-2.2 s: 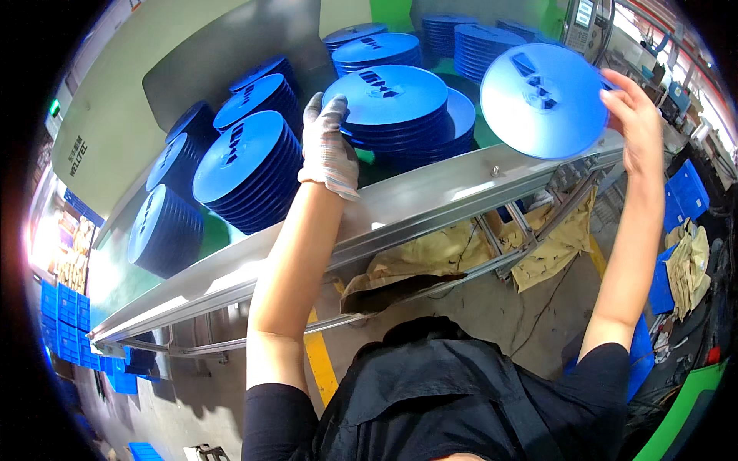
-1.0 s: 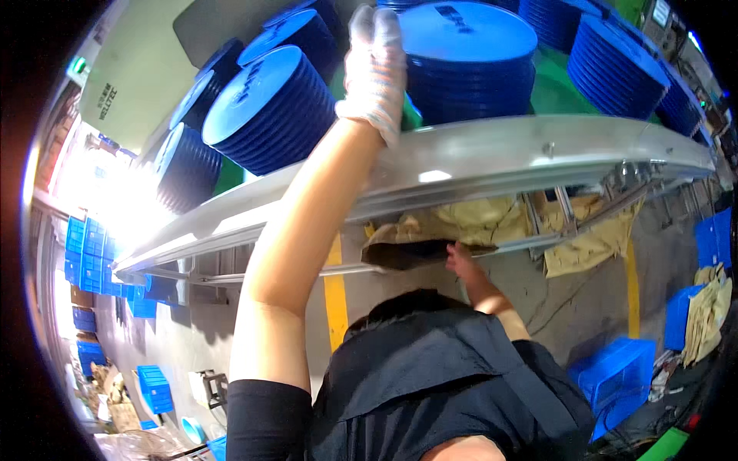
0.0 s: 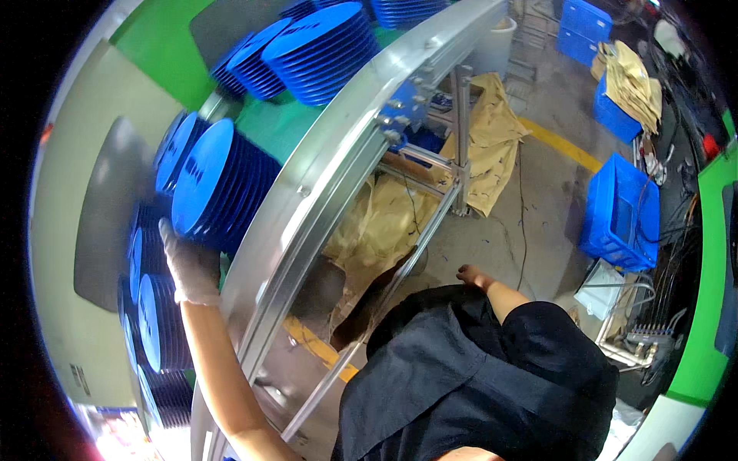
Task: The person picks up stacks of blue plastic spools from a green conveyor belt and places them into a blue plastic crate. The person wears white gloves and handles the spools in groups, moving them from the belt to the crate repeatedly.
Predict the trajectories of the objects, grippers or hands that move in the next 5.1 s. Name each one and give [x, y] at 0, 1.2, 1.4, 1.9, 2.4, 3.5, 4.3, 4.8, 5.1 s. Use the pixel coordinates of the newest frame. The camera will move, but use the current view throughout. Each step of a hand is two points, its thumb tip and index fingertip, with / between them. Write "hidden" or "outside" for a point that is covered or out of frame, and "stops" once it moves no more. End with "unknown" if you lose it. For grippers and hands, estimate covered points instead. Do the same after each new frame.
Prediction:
stack of blue plastic spools: [323, 53] [323, 53] [323, 53] [323, 53] [323, 53] [323, 53] outside [444, 212] [468, 302]
left hand: [168, 217]/[195, 195] [246, 315]/[209, 302] [244, 312]/[213, 299] [240, 312]/[219, 298] [342, 233]/[314, 215] [305, 27]/[328, 21] outside [519, 240]/[464, 233] [528, 350]/[497, 351]
right hand: [459, 285]/[457, 275] [488, 279]/[489, 276] [487, 276]/[488, 275] [503, 304]/[502, 297] [532, 264]/[532, 263] outside outside [491, 117]/[457, 136] [468, 259]/[456, 281]

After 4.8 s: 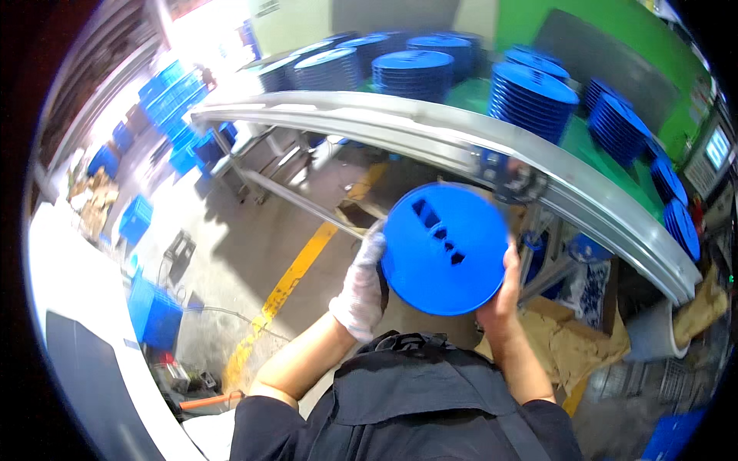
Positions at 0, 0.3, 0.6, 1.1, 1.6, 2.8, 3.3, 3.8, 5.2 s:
stack of blue plastic spools: [445, 249] [370, 296] [349, 315] [347, 326] [346, 330] [318, 377] [312, 418] [313, 429] [303, 438]
left hand: [380, 233]/[400, 217] [310, 301]/[321, 294] [277, 317]/[310, 320] [287, 308]/[319, 317] [309, 337]/[321, 320] [311, 409]/[309, 403] [324, 451]/[325, 447] [329, 457]/[331, 454] [331, 457]/[330, 453]
right hand: [517, 246]/[495, 222] [402, 267]/[385, 262] [356, 274]/[342, 275] [347, 279]/[335, 285] [345, 271]/[328, 287] [299, 314]/[295, 318] [277, 368]/[276, 368] [289, 391]/[291, 394] [284, 414]/[287, 403]

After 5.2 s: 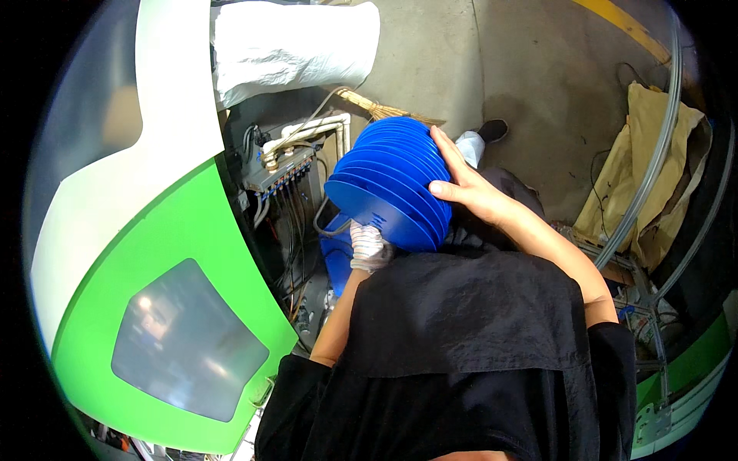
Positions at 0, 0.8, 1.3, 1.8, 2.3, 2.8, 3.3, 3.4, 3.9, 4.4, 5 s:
stack of blue plastic spools: [392, 184] [389, 185] [453, 154] [517, 185] [550, 220] [571, 268] [566, 288] [566, 292] [564, 288] [569, 280] [590, 433]
left hand: [385, 212]/[386, 198] [370, 206]/[373, 196] [421, 169]/[424, 150] [489, 178]/[485, 131] [542, 229]/[554, 159] [570, 279]/[604, 226] [567, 292]/[607, 256] [568, 297]/[609, 262] [571, 299]/[607, 259] [569, 283]/[596, 234] outside/[626, 443]
right hand: [432, 190]/[435, 130] [428, 174]/[427, 130] [519, 256]/[557, 153] [581, 277]/[588, 207] [590, 289]/[590, 237] [583, 341]/[589, 288] [559, 363]/[572, 318] [557, 366]/[572, 321] [552, 357]/[563, 310] [568, 367]/[580, 320] [535, 455]/[561, 446]

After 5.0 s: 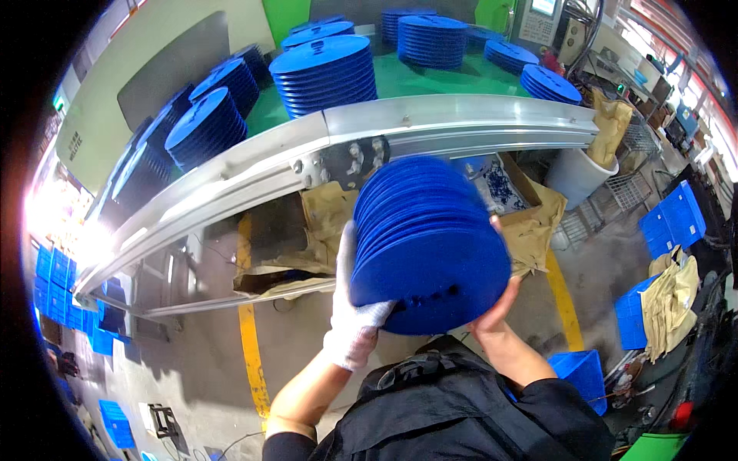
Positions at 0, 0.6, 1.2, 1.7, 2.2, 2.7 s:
stack of blue plastic spools: [429, 245] [452, 37] [441, 65] [437, 67] [435, 67] [450, 59]
left hand: [406, 297]/[351, 222] [428, 16]/[422, 26] [420, 44]/[416, 60] [385, 30]/[383, 57] [367, 31]/[390, 48] [394, 27]/[387, 33]
right hand: [523, 273]/[495, 223] [515, 30]/[479, 40] [497, 38]/[465, 55] [493, 38]/[458, 55] [491, 40]/[456, 53] [522, 39]/[502, 35]

